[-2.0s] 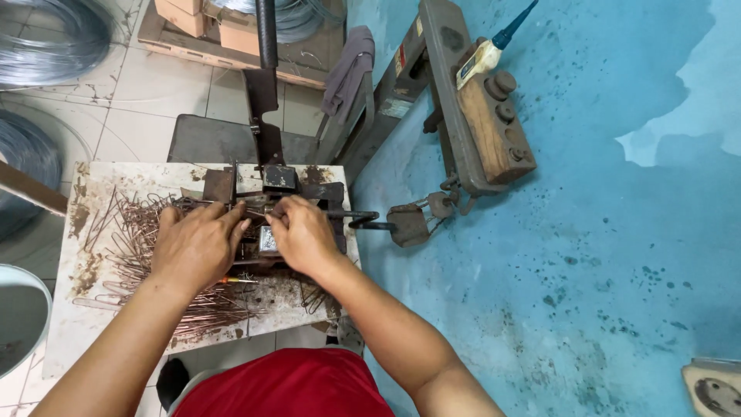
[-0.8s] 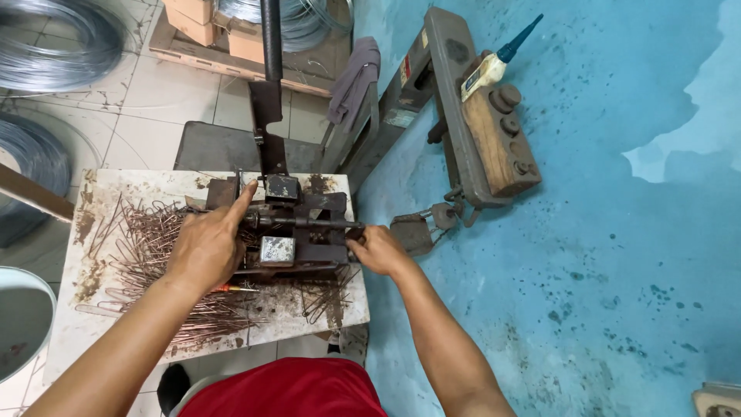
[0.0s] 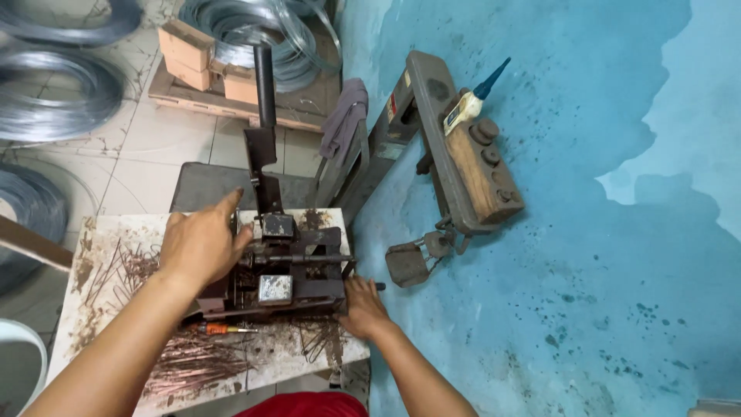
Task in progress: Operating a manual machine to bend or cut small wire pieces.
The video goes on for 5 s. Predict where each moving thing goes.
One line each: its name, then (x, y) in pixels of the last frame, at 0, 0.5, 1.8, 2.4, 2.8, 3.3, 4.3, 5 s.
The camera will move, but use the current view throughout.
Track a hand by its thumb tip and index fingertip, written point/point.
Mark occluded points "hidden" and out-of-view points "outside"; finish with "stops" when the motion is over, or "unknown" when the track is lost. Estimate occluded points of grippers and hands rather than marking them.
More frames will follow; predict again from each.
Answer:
black lever handle with metal plate: (266, 127) (268, 123) (279, 284) (282, 285) (281, 280) (280, 281) (281, 281) (295, 221)
metal hand crank: (350, 270) (352, 277) (346, 244) (355, 219) (344, 290) (345, 256) (342, 286) (371, 303)
left hand: (253, 232)/(239, 190) (294, 80)/(275, 73) (308, 333)/(294, 343) (307, 334)/(292, 347) (303, 333)/(291, 344) (304, 337)/(293, 344) (304, 336)/(294, 344) (318, 193)/(298, 212)
right hand: (334, 317)/(345, 281) (344, 297)/(344, 291) (356, 246)/(350, 236) (375, 201)/(373, 185) (370, 349)/(376, 336) (352, 259)/(351, 257) (374, 334)/(385, 334) (367, 328)/(387, 348)

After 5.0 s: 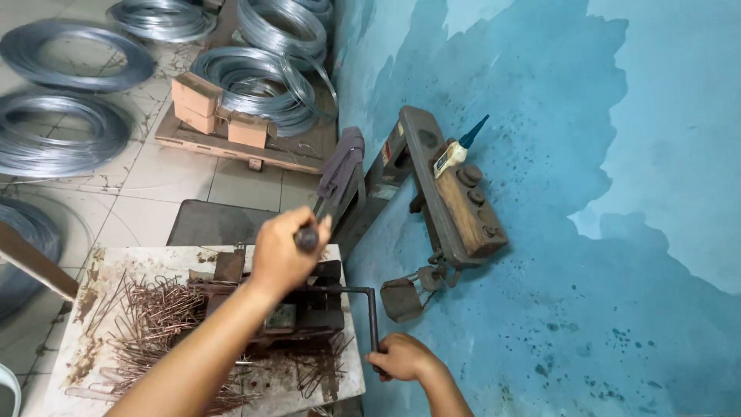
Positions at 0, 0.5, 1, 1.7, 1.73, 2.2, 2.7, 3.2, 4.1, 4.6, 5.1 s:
black lever handle with metal plate: (303, 249) (280, 171) stops
metal hand crank: (373, 321) (371, 320) (359, 310) (345, 297) (345, 297) (345, 297) (345, 297) (345, 297) (345, 297) (359, 297) (352, 291)
thin looped copper wire piece: hidden hidden hidden hidden hidden (188, 358) (225, 329) (251, 280) hidden hidden hidden
left hand: (328, 223)/(310, 239) (279, 176)/(274, 152) (235, 285)/(238, 276) (163, 384)/(167, 371) (164, 384)/(169, 370) (183, 365)/(177, 361) (194, 314)/(192, 316) (220, 279)/(217, 281) (250, 301)/(248, 293) (236, 301)/(244, 285) (241, 305)/(250, 271)
right hand: (365, 354)/(384, 374) (355, 348)/(380, 360) (346, 355)/(356, 341) (196, 372)/(200, 367) (195, 371)/(198, 367) (195, 362)/(195, 362) (261, 343)/(260, 336) (300, 280)/(306, 285) (254, 322)/(253, 325) (367, 312)/(370, 292) (347, 302)/(344, 300)

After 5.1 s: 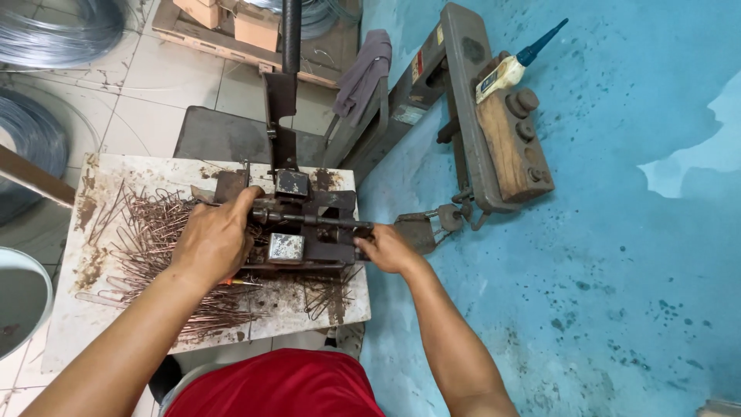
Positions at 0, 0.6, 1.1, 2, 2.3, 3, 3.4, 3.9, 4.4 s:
black lever handle with metal plate: (288, 74) (288, 74) (288, 74) (294, 209) (291, 237) (297, 244) stops
metal hand crank: (365, 231) (363, 237) (361, 238) (366, 264) (382, 214) (383, 236) (363, 232) (365, 193) (384, 198)
left hand: (241, 237)/(252, 200) (241, 239)/(256, 200) (271, 166)/(254, 134) (338, 202)/(312, 215) (325, 296)/(307, 298) (320, 294)/(304, 304) (320, 288)/(304, 299) (319, 290)/(302, 300) (319, 295)/(307, 302)
right hand: (359, 240)/(356, 237) (357, 268)/(360, 240) (342, 283)/(353, 243) (366, 312)/(368, 310) (415, 222)/(418, 207) (413, 263)/(413, 250) (360, 260)/(364, 255) (372, 179)/(370, 172) (415, 202)/(415, 192)

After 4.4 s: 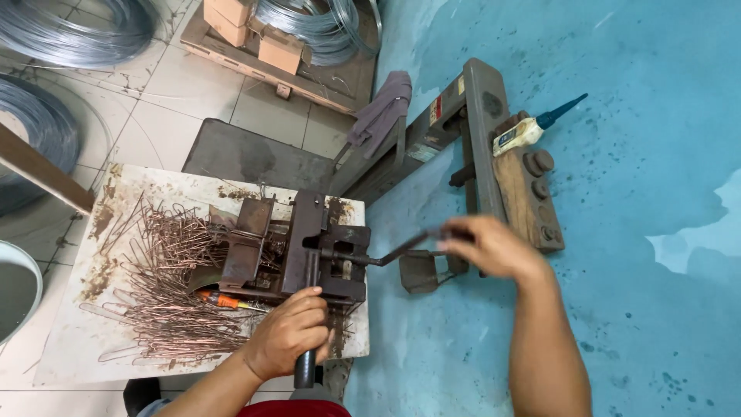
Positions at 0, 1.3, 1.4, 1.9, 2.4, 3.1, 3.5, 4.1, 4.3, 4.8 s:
black lever handle with metal plate: (311, 276) (327, 263) (338, 230) (324, 132) (326, 113) stops
metal hand crank: (406, 246) (409, 315) (409, 313) (395, 304) (387, 275) stops
thin looped copper wire piece: hidden hidden hidden hidden hidden hidden hidden (197, 300) (222, 300) (289, 287)
left hand: (333, 334)/(319, 340) (375, 265)/(348, 280) (383, 213)/(358, 225) (343, 147)/(327, 97) (261, 213)/(264, 201) (170, 324)/(169, 313) (165, 324)/(172, 312) (179, 316)/(183, 287) (220, 316)/(223, 291) (261, 264)/(255, 260)
right hand: (434, 251)/(433, 239) (392, 342)/(406, 367) (390, 339)/(403, 361) (370, 326)/(383, 340) (354, 329)/(362, 314) (211, 328)/(212, 315) (217, 334)/(221, 325) (219, 310)/(218, 305) (235, 310)/(233, 301) (326, 307)/(325, 302)

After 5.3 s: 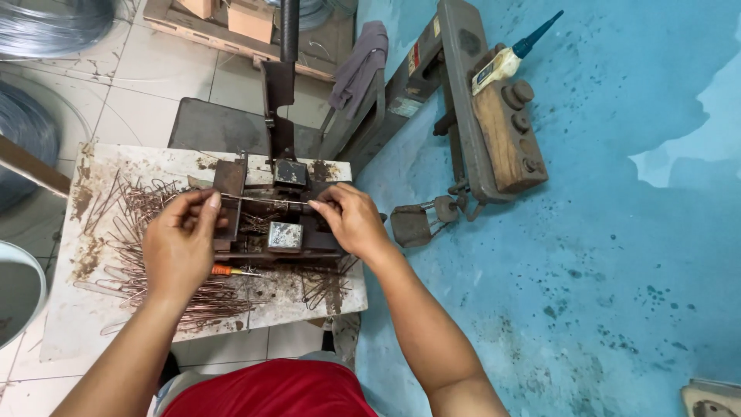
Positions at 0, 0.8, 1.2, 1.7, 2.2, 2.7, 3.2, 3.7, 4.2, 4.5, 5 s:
black lever handle with metal plate: (287, 63) (287, 63) (287, 63) (287, 63) (287, 63) (287, 63) (287, 63) (284, 63) (289, 223) (292, 229) (293, 232)
metal hand crank: (380, 217) (380, 217) (380, 217) (370, 220) (364, 201) (357, 221) (359, 224) (359, 235) (383, 238) (374, 172) (369, 250)
left hand: (216, 199)/(215, 197) (259, 221)/(252, 202) (241, 220)/(249, 208) (237, 221)/(244, 203) (239, 230)/(250, 184) (241, 231)/(255, 189) (285, 85)/(260, 45) (323, 30)/(300, 9) (329, 278)/(311, 280) (322, 285)/(312, 284) (317, 281)/(305, 289)
right hand: (314, 203)/(319, 202) (287, 212)/(290, 212) (250, 270)/(251, 257) (369, 235)/(370, 229) (359, 225)/(360, 193) (356, 242)/(361, 237) (341, 270)/(351, 235) (345, 283)/(351, 255) (407, 272)/(401, 257) (386, 147)/(391, 133) (380, 300)/(379, 289)

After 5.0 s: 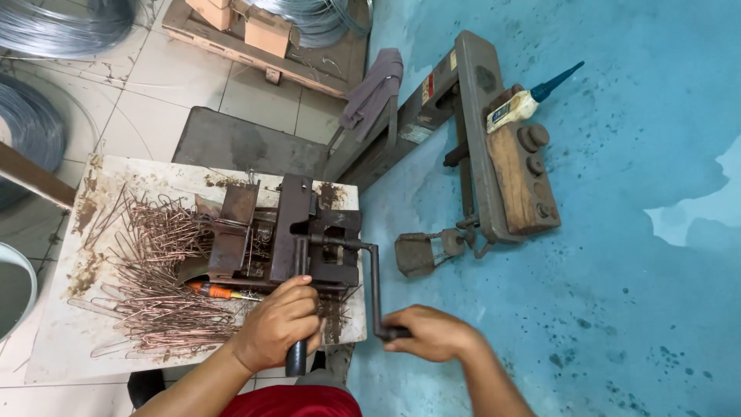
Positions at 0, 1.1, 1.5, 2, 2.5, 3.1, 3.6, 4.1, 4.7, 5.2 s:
black lever handle with metal plate: (300, 264) (303, 263) (302, 265) (304, 268) (302, 266) (319, 238) (309, 106) (310, 94) stops
metal hand crank: (376, 290) (379, 208) (375, 292) (367, 239) (396, 278) (395, 300) (388, 293) (372, 264) stops
left hand: (324, 324)/(311, 331) (325, 320)/(310, 328) (324, 325)/(312, 330) (325, 326)/(314, 330) (323, 325)/(316, 325) (360, 235)/(339, 249) (325, 108)/(309, 75) (242, 201)/(240, 187) (182, 315)/(181, 300) (186, 316)/(183, 301)
right hand: (385, 344)/(384, 330) (388, 189)/(388, 174) (384, 347)/(390, 338) (366, 242)/(367, 237) (400, 311)/(413, 302) (376, 327)/(391, 348) (364, 313)/(386, 333) (348, 310)/(362, 295) (221, 313)/(221, 305) (250, 315)/(255, 312)

